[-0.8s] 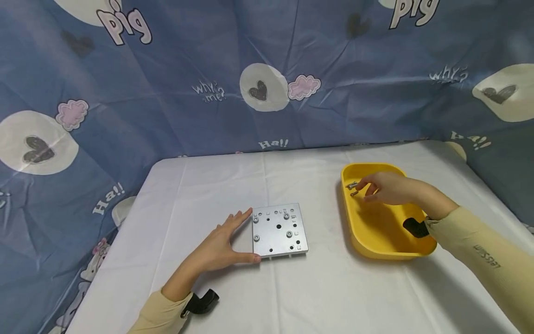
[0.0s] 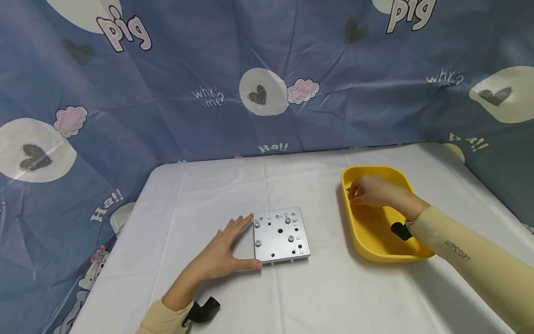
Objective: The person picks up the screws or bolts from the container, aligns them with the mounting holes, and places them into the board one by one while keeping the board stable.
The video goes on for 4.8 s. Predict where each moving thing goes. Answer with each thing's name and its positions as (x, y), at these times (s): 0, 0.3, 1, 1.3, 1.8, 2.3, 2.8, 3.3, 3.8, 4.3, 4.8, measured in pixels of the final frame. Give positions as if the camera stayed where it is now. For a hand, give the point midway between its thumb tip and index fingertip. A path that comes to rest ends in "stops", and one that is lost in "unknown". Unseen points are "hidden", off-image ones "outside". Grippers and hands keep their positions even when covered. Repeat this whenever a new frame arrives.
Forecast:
short dark metal screw: hidden hidden (360, 201) (362, 200) (361, 201) (361, 200) (361, 201) (361, 201) (364, 204) (367, 188) (336, 179)
right hand: (347, 202) (345, 200) (359, 204) (360, 202) (360, 204) (360, 205) (360, 204) (361, 205) (366, 206) (363, 189) (333, 179)

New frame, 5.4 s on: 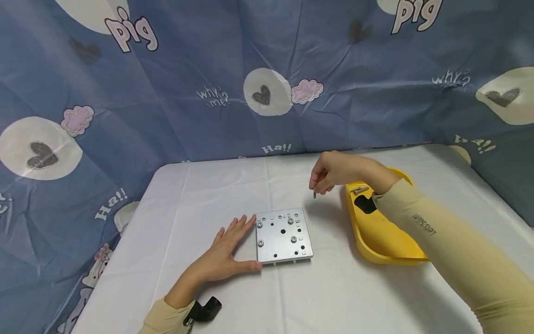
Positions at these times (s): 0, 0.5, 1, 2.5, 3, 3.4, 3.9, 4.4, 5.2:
short dark metal screw: (315, 194) (305, 200) (301, 206) (296, 211) stops
right hand: (310, 192) (301, 199) (297, 203) (292, 208) (292, 209) (292, 209) (292, 209) (293, 208) (306, 203)

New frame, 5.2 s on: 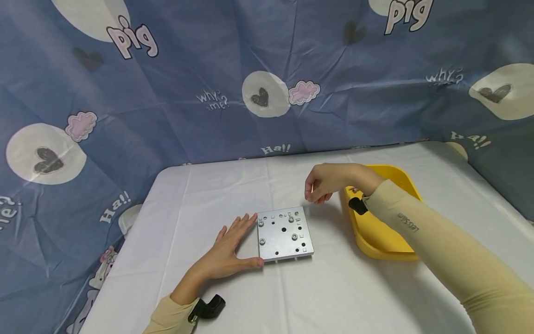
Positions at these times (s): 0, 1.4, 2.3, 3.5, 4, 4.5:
right hand: (305, 201) (339, 186) (364, 194) (366, 191) (371, 190) (371, 197)

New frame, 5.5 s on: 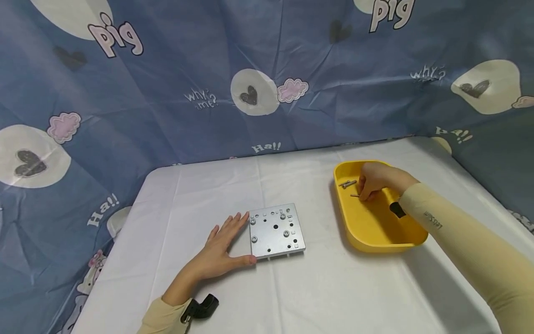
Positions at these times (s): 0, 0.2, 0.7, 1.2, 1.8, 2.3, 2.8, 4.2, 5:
thin silver screw: (355, 196) (354, 196) (351, 185) (339, 180) (315, 174) (295, 186) (283, 196) (255, 211) (255, 212)
right hand: (358, 198) (358, 199) (350, 188) (336, 176) (313, 172) (292, 182) (281, 191) (251, 208) (249, 208)

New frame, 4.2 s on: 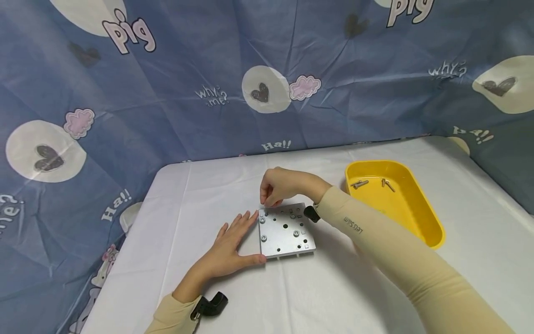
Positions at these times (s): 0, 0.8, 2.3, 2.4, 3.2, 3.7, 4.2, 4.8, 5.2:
right hand: (261, 206) (259, 207) (258, 209) (258, 209) (271, 203) (296, 192) (312, 185) (332, 168) (347, 167)

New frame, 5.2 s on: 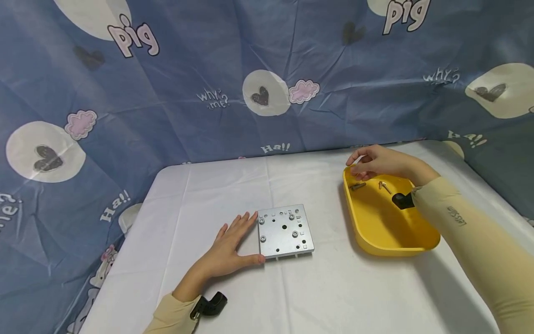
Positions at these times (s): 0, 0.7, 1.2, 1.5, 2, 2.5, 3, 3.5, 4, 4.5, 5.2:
long thin silver screw: (386, 188) hidden hidden hidden (376, 193) (373, 194) (371, 196) (371, 196) (366, 195) stops
right hand: (344, 169) (378, 183) (379, 181) (379, 183) (372, 191) (368, 190) (366, 194) (367, 197) stops

